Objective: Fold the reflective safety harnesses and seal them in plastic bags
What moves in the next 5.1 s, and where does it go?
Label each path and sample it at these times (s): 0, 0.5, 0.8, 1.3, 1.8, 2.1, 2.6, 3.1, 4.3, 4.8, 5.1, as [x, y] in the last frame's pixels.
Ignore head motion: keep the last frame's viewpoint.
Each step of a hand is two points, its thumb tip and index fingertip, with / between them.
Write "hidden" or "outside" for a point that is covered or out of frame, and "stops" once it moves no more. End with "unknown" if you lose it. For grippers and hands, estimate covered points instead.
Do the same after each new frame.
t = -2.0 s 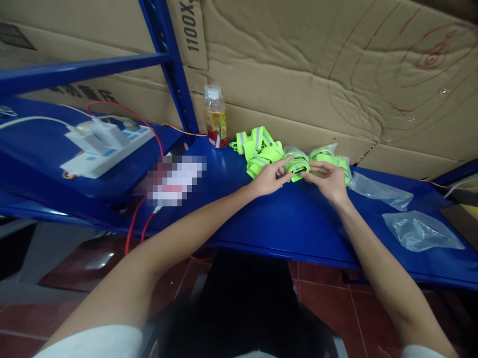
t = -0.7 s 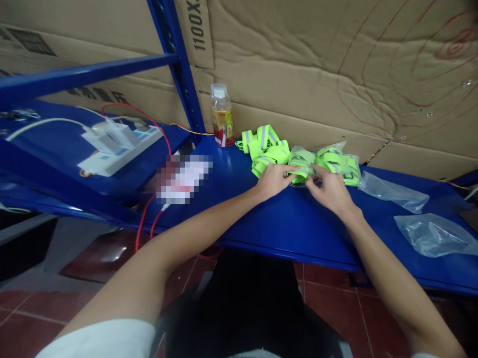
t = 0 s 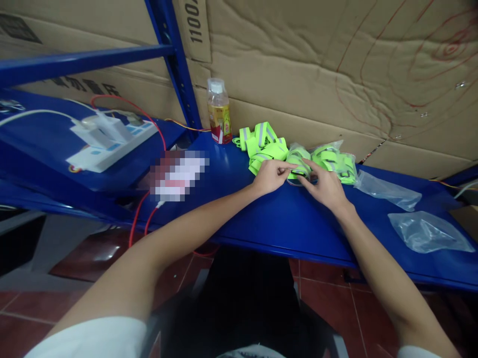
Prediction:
neon reflective harness: [298, 164] [302, 165] [301, 163] [302, 165] [308, 174] [295, 183] [293, 188] [293, 187] [287, 186] [291, 190] [294, 194]
clear plastic bag: [298, 162] [302, 164] [301, 164] [302, 165] [309, 167] [297, 178] [294, 183] [293, 184] [288, 183] [292, 188] [294, 192]
left hand: [290, 170]/[298, 167] [292, 173]/[296, 161] [291, 173]/[296, 166] [300, 176]/[298, 157] [309, 168]/[305, 159] [302, 156]/[297, 158] [298, 154]/[296, 163] [294, 152]/[293, 159] [288, 147]/[286, 152] [297, 159]/[292, 158] [298, 163]/[296, 163]
right hand: [300, 177]/[302, 159] [308, 175]/[306, 161] [310, 180]/[300, 163] [312, 172]/[308, 157] [322, 170]/[321, 154] [306, 168]/[309, 175] [308, 162]/[315, 183] [315, 157]/[309, 165] [313, 161]/[312, 163] [309, 162]/[309, 166] [306, 168]/[308, 167]

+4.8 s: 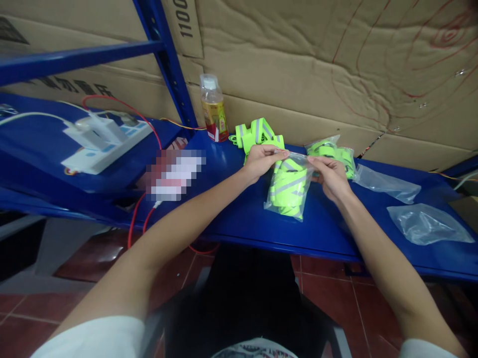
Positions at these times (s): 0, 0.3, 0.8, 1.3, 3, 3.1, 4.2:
neon reflective harness: [288, 187] [291, 190] [294, 197] [296, 206] [299, 178] [302, 176] [313, 144]
clear plastic bag: [289, 185] [291, 188] [295, 195] [297, 204] [299, 175] [302, 173] [317, 141]
neon reflective harness: [270, 143] [270, 143] [270, 143] [270, 143] [270, 143] [270, 143] [275, 153]
left hand: [293, 155]/[288, 154] [295, 159]/[292, 159] [297, 165]/[294, 167] [299, 173]/[292, 175] [290, 149]/[276, 166] [286, 146]/[275, 164] [274, 166]/[277, 149]
right hand: [306, 158]/[306, 161] [302, 164]/[305, 163] [298, 168]/[301, 165] [295, 174]/[297, 172] [311, 179]/[306, 174] [314, 182]/[308, 170] [355, 172]/[362, 168]

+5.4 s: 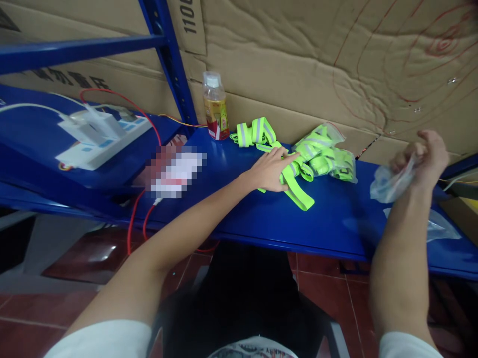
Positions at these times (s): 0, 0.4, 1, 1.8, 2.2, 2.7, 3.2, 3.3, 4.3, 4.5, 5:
neon reflective harness: [292, 179] [288, 173] [279, 162] [273, 192] [273, 188] [276, 195] [274, 188] [274, 189] [279, 189] [274, 189] [263, 204]
clear plastic bag: hidden [334, 206] [329, 216] [329, 216] [329, 216] [337, 198] [340, 190] stops
left hand: [284, 188]/[300, 156] [285, 173]/[286, 170] [268, 122]/[264, 123] [265, 156]/[266, 139] [278, 149]/[274, 146] [297, 179]/[285, 175] [286, 204]/[284, 195] [286, 199]/[278, 194] [283, 224]/[268, 197] [277, 229]/[267, 200] [199, 195]/[192, 171]

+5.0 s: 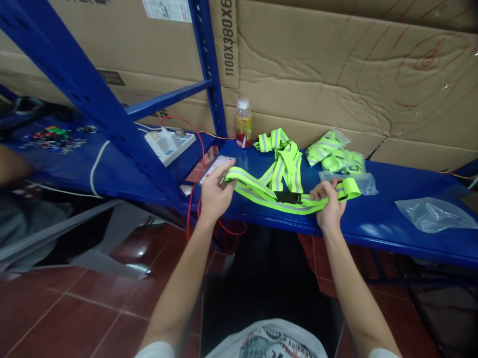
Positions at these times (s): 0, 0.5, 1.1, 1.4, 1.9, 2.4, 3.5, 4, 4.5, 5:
neon reflective harness: [285, 187] [285, 187] [282, 190] [282, 191] [281, 187] [281, 187] [281, 177] [284, 189] [286, 190] [287, 191]
left hand: [238, 181]/[235, 164] [228, 167]/[237, 168] [232, 172]/[234, 175] [234, 175]/[238, 181] [249, 176]/[242, 183] [265, 172]/[264, 191] [310, 218]/[312, 190] [277, 207]/[273, 196] [282, 218]/[283, 213] [279, 223]/[285, 215]
right hand: [325, 182]/[332, 189] [342, 184]/[339, 192] [313, 198]/[328, 208] [314, 193]/[326, 199] [331, 186]/[327, 187] [299, 188]/[303, 194] [293, 208]/[300, 205] [297, 213]/[292, 199] [304, 216]/[296, 209] [298, 231]/[299, 217]

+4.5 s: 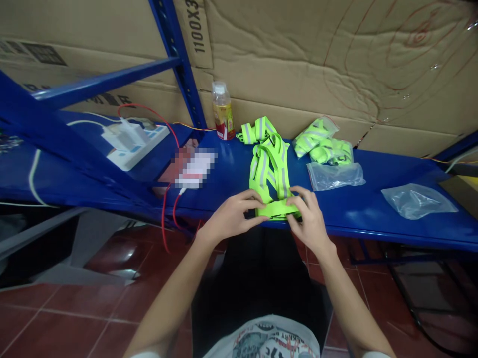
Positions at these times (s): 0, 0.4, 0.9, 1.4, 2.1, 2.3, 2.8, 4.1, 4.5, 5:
neon reflective harness: [272, 186] [273, 187] [275, 215] [306, 307] [279, 185] [276, 182] [277, 179] [274, 186] stops
left hand: [269, 218]/[270, 212] [266, 223]/[272, 214] [263, 243]/[272, 236] [309, 281]/[305, 285] [281, 138]/[282, 143] [290, 154]/[285, 143] [282, 147]/[278, 137] [270, 162]/[275, 155] [272, 156]/[272, 161] [270, 161]/[275, 146]
right hand: [292, 213]/[284, 206] [286, 230]/[287, 215] [294, 247]/[296, 235] [330, 322]/[327, 302] [297, 164]/[293, 150] [284, 161]/[284, 154] [291, 148]/[292, 147] [285, 167]/[285, 156] [287, 168]/[279, 160] [282, 169]/[283, 150]

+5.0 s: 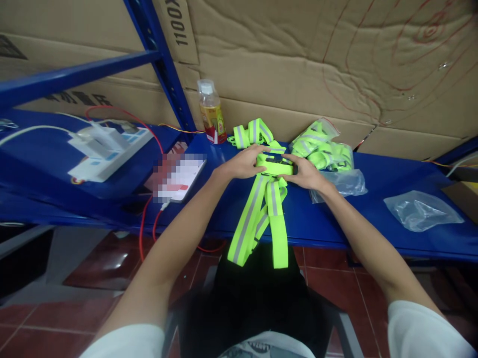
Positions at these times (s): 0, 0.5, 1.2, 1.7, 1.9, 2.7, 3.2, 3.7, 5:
neon reflective harness: [267, 194] [262, 189] [264, 184] [262, 183] [261, 182] [261, 184] [260, 192] [263, 190] [264, 191]
left hand: [265, 168]/[270, 152] [260, 168]/[264, 164] [262, 174]/[269, 157] [261, 173]/[262, 165] [260, 174]/[261, 162] [262, 213]/[260, 196] [266, 223]/[268, 216] [254, 189]/[261, 172] [248, 196]/[260, 195]
right hand: [279, 176]/[279, 155] [278, 172]/[276, 171] [277, 176]/[280, 163] [274, 177]/[274, 172] [274, 179]/[274, 175] [272, 175]/[270, 164] [268, 184]/[266, 185] [265, 196]/[262, 168] [276, 190]/[275, 171]

